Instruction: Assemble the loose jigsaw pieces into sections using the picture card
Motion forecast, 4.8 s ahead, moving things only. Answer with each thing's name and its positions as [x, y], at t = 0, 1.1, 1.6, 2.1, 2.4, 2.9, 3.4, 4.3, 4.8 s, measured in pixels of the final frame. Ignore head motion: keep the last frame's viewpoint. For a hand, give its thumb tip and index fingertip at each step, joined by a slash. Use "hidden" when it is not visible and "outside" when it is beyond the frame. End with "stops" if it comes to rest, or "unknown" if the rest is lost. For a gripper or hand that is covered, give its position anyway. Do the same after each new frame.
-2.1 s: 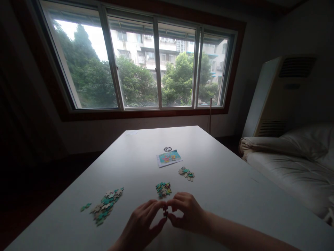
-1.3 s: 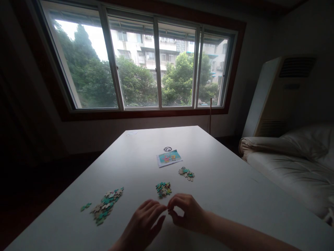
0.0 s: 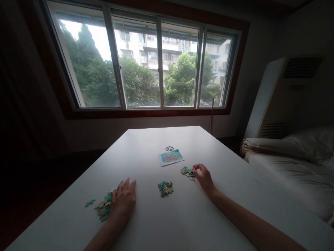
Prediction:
small dark jigsaw piece: [194, 171] hidden hidden hidden [199, 178] stops
yellowish jigsaw piece: hidden hidden [192, 173] [184, 177] [171, 198] [174, 207] [171, 208] stops
left hand: [131, 191]/[135, 182] [131, 193]/[141, 185] [133, 191]/[143, 186] [152, 198]/[161, 192] [161, 211]/[170, 204] [168, 225]/[178, 217] [166, 217]/[174, 211] [167, 212]/[171, 209] [168, 210]/[170, 207]
right hand: [194, 169]/[195, 172] [195, 173]/[193, 172] [193, 172]/[192, 173] [186, 178]/[185, 180] [175, 199]/[174, 201] [172, 213]/[172, 215] [175, 211]/[175, 214] [175, 210]/[175, 213] [173, 213]/[170, 207]

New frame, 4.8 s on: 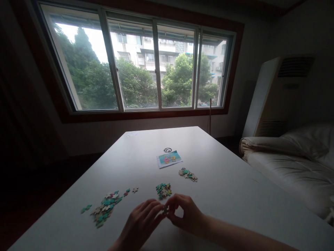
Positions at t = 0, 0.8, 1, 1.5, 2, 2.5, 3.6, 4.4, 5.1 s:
yellowish jigsaw piece: [165, 211] [165, 211] [165, 210] [164, 210] [164, 211] [164, 214] [168, 204] hidden hidden
left hand: [164, 214]/[166, 211] [163, 215]/[168, 202] [164, 214]/[168, 203] [163, 214]/[168, 202] [163, 215]/[166, 207] [165, 216]/[162, 216] [161, 213]/[167, 196] [157, 207]/[161, 191] [128, 191]/[130, 184]
right hand: [170, 216]/[167, 211] [170, 214]/[166, 210] [169, 214]/[166, 209] [169, 214]/[165, 208] [168, 212]/[167, 209] [168, 215]/[166, 215] [174, 209]/[169, 209] [170, 213]/[164, 194] [170, 217]/[166, 197]

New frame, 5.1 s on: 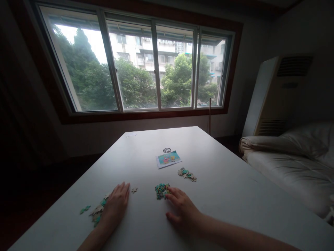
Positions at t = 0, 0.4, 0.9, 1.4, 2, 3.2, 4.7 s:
left hand: [126, 191]/[129, 184] [126, 194]/[134, 188] [130, 191]/[134, 188] [126, 191]/[133, 186] [129, 192]/[137, 185] [160, 208]/[160, 197] [161, 209]/[160, 203]

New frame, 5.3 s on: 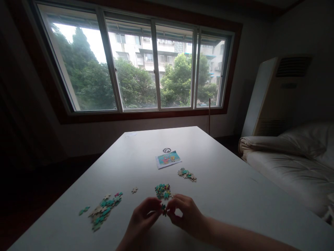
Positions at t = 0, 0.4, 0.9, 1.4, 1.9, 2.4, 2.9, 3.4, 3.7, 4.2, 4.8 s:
teal and red jigsaw piece: [164, 209] [164, 208] [164, 210] [165, 213] [164, 214] [164, 217] [165, 221] [165, 220] [166, 216] [165, 217] [166, 212]
left hand: [162, 210]/[160, 205] [163, 209]/[160, 207] [163, 211]/[161, 210] [167, 213]/[163, 218] [166, 211]/[160, 221] [165, 209]/[160, 220] [167, 212]/[161, 225] [166, 211]/[158, 224] [166, 212]/[157, 223] [164, 212]/[159, 221] [165, 209]/[160, 218]
right hand: [171, 212]/[168, 214] [171, 212]/[168, 212] [169, 213]/[170, 217] [167, 216]/[171, 222] [166, 216]/[168, 220] [166, 224]/[170, 223] [167, 233]/[171, 229] [171, 228]/[170, 227] [171, 220]/[169, 223] [166, 225]/[167, 219] [169, 218]/[167, 215]

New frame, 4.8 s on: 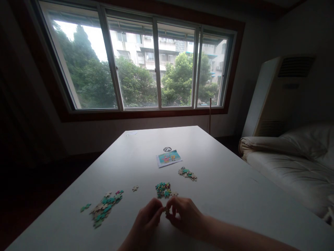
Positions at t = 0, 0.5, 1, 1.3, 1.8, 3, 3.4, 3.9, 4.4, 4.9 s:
teal jigsaw piece with beige back: [135, 188] [135, 188] [135, 188] [135, 188] hidden [165, 213] [165, 212] [166, 211] [166, 213] [164, 208]
left hand: [165, 207]/[161, 216] [163, 206]/[162, 209] [138, 194]/[140, 183] [135, 194]/[137, 184] [138, 193]/[143, 188] [163, 210]/[162, 207] [162, 210]/[163, 208] [164, 214]/[165, 211] [163, 217]/[164, 218] [164, 208]/[163, 208]
right hand: [170, 216]/[168, 213] [171, 213]/[164, 216] [170, 212]/[165, 192] [171, 212]/[166, 201] [172, 212]/[166, 207] [166, 217]/[165, 214] [169, 215]/[165, 213] [176, 214]/[169, 212] [175, 215]/[167, 215] [172, 209]/[167, 210]

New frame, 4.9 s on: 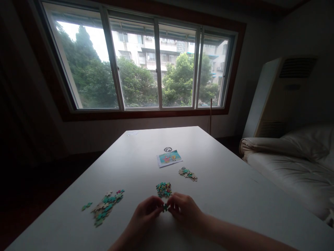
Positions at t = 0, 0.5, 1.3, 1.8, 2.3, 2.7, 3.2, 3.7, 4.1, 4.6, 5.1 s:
left hand: [165, 208]/[163, 208] [165, 208]/[164, 207] [166, 208]/[163, 208] [164, 209]/[162, 210] [163, 209]/[162, 211] [163, 208]/[162, 210] [163, 207]/[163, 205] [164, 209]/[166, 207] [166, 210]/[164, 212] stops
right hand: [172, 209]/[168, 210] [173, 210]/[170, 213] [173, 207]/[171, 210] [174, 209]/[171, 210] [174, 209]/[170, 211] [174, 209]/[170, 210] [174, 209]/[170, 210] [172, 207]/[168, 202] [172, 209]/[170, 209] [173, 208]/[169, 209] [173, 212]/[167, 214]

